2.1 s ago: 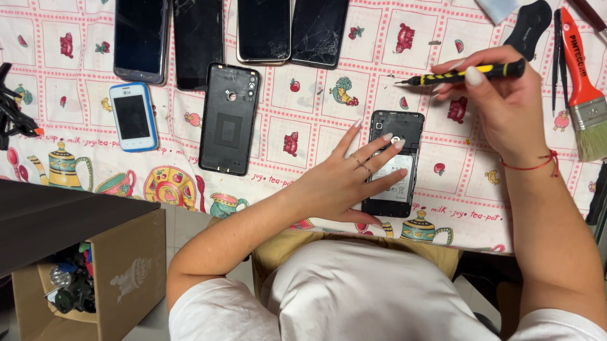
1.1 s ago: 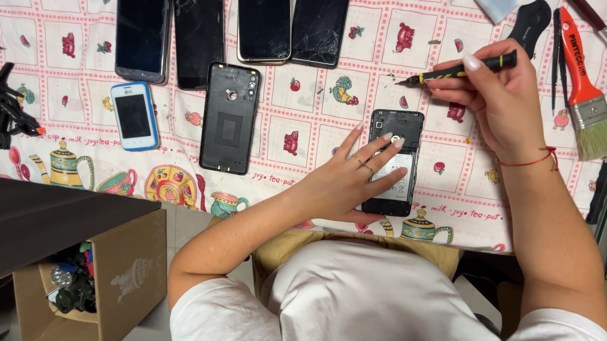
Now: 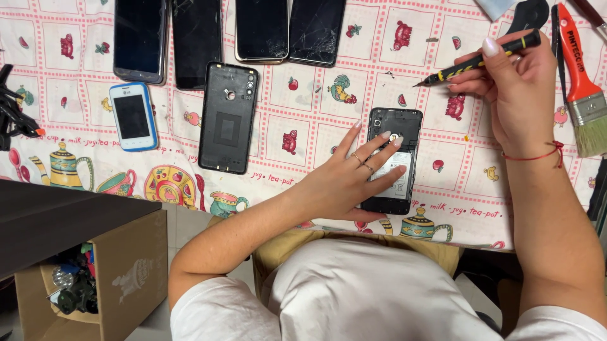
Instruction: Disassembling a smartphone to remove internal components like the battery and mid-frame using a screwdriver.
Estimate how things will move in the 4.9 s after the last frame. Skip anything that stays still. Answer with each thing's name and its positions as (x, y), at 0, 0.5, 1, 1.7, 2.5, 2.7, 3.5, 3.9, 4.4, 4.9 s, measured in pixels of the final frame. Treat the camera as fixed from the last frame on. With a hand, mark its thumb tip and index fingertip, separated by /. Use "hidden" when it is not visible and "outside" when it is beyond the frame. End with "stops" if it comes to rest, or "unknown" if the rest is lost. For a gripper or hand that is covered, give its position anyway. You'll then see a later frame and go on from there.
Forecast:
black and yellow screwdriver: (477, 62) (470, 73) (462, 77) (459, 80) (455, 90) (450, 100) (425, 128) (421, 138) (428, 129) (425, 127)
left hand: (386, 221)/(403, 169) (412, 211)/(400, 169) (420, 202)/(406, 157) (419, 201)/(407, 155) (416, 203)/(417, 157) (416, 203)/(417, 157) (417, 203)/(417, 156) (417, 204)/(418, 163) (417, 203)/(414, 161) (419, 203)/(418, 156)
right hand: (487, 41)/(498, 47) (475, 59)/(484, 60) (448, 74)/(458, 71) (448, 79)/(456, 74) (452, 84)/(450, 82) (442, 100)/(440, 95) (414, 136)/(404, 124) (413, 148)/(403, 136) (412, 141)/(423, 124) (421, 135)/(393, 120)

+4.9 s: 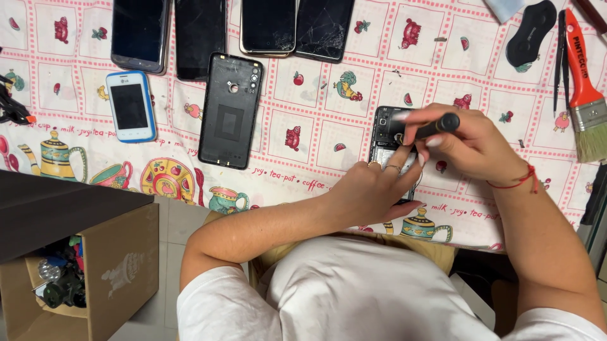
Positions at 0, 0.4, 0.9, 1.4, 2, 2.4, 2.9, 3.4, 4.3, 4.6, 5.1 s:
black and yellow screwdriver: (434, 128) (434, 127) (441, 135) (438, 132) (427, 131) (430, 137) (440, 134) (436, 142) (429, 133) (435, 138) (434, 143)
right hand: (430, 136)/(401, 120) (419, 141)/(424, 125) (436, 145)/(440, 120) (436, 148)/(429, 122) (433, 134)/(408, 127) (427, 142)/(421, 134) (430, 142)/(438, 128) (430, 154)/(437, 125) (439, 133)/(402, 123) (427, 150)/(436, 125) (424, 155)/(434, 124)

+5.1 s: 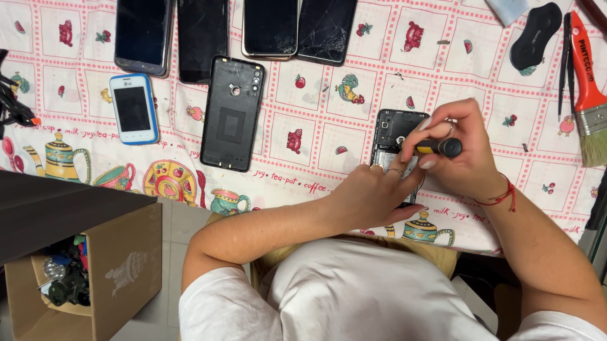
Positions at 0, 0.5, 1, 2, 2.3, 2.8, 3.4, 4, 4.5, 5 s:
black and yellow screwdriver: (436, 148) (434, 139) (431, 143) (435, 128) (421, 138) (428, 123) (441, 120) (438, 121) (445, 118) (454, 82)
right hand: (426, 159)/(436, 128) (434, 152)/(428, 123) (423, 159)/(425, 131) (414, 147)/(421, 121) (409, 147)/(403, 132) (423, 135)/(430, 112) (441, 125)/(427, 112) (437, 124)/(424, 114) (444, 123)/(433, 111) (464, 87)/(462, 74)

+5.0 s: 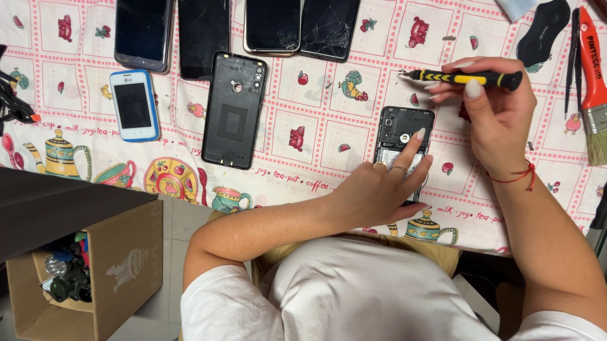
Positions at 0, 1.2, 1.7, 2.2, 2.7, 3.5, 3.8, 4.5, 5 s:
black and yellow screwdriver: (460, 79) (467, 70) (478, 71) (478, 68) (475, 68) (472, 75) (475, 78) (457, 95) (456, 103)
opened smartphone with white battery: (401, 157) (401, 158) (401, 158) (402, 158) (401, 158) (402, 157) (401, 158) (394, 157) (384, 161)
small black mid-frame cover plate: (406, 127) (406, 127) (406, 127) (406, 127) (406, 127) (406, 127) (406, 127) (409, 134) (412, 149)
left hand: (424, 205)/(427, 159) (425, 205)/(427, 159) (425, 204)/(428, 159) (425, 205)/(426, 158) (424, 205)/(427, 160) (425, 206)/(427, 158) (428, 211)/(432, 158) (401, 207)/(417, 172) (357, 204)/(370, 200)
right hand: (471, 84)/(469, 71) (482, 61)/(491, 61) (495, 53)/(504, 66) (507, 53)/(507, 66) (498, 52)/(505, 64) (487, 55)/(498, 70) (497, 55)/(500, 67) (464, 68)/(462, 86) (458, 75)/(456, 89)

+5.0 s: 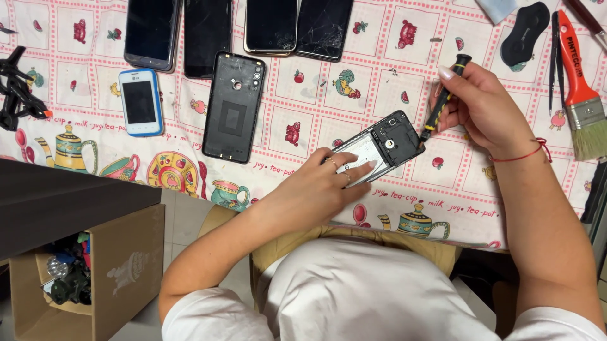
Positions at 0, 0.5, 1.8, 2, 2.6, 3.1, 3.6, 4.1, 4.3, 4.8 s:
black and yellow screwdriver: (443, 99) (451, 114) (428, 124) (431, 123) (426, 122) (481, 92) (535, 73) (524, 74) (516, 70) (516, 69)
small black mid-frame cover plate: (398, 138) (398, 138) (400, 141) (400, 141) (398, 141) (439, 109) (491, 82) (485, 86) stops
left hand: (349, 195)/(362, 191) (365, 186)/(372, 152) (363, 185)/(372, 161) stops
right hand: (443, 73)/(443, 87) (431, 92)/(441, 108) (411, 171)/(397, 112) (415, 175)/(398, 109) (416, 166)/(400, 117) (454, 140)/(448, 80) (495, 111)/(505, 60) (482, 100)/(496, 61) (473, 97)/(495, 62) (475, 98)/(496, 64)

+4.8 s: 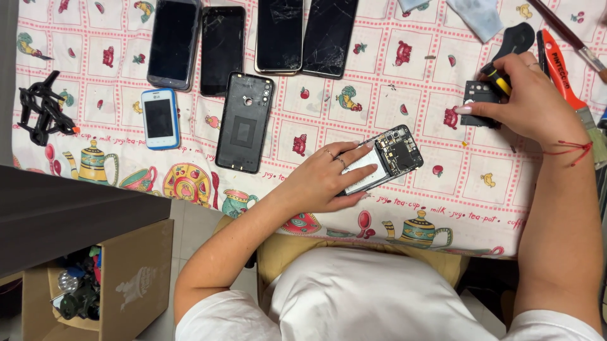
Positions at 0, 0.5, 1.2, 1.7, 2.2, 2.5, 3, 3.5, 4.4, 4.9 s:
black and yellow screwdriver: (502, 83) (496, 83) (563, 28) (519, 53) (509, 88) (510, 102) stops
opened smartphone with white battery: (376, 162) (377, 163) (378, 150) (377, 142) (377, 143) (377, 142) (380, 144) (381, 150) (383, 162) (383, 162)
flat black pry tool: (515, 44) (515, 44) (515, 44) (515, 44) (515, 44) (515, 44) (510, 46) (530, 30) (402, 128) (389, 137)
left hand: (365, 192)/(373, 169) (365, 193)/(373, 170) (370, 180)/(360, 137) (367, 169)/(347, 128) (365, 170)/(349, 135) (366, 170)/(350, 135) (362, 177)/(354, 137) (364, 180)/(355, 138) (361, 184)/(365, 138) (362, 184)/(363, 134)
right hand: (470, 111)/(488, 79) (466, 109)/(484, 80) (543, 42)/(549, 39) (498, 63)/(508, 59) (499, 80)/(526, 45) (534, 61)/(544, 47) (488, 63)/(531, 64) (543, 39)/(557, 41) (404, 129)/(404, 126) (401, 143)/(391, 140)

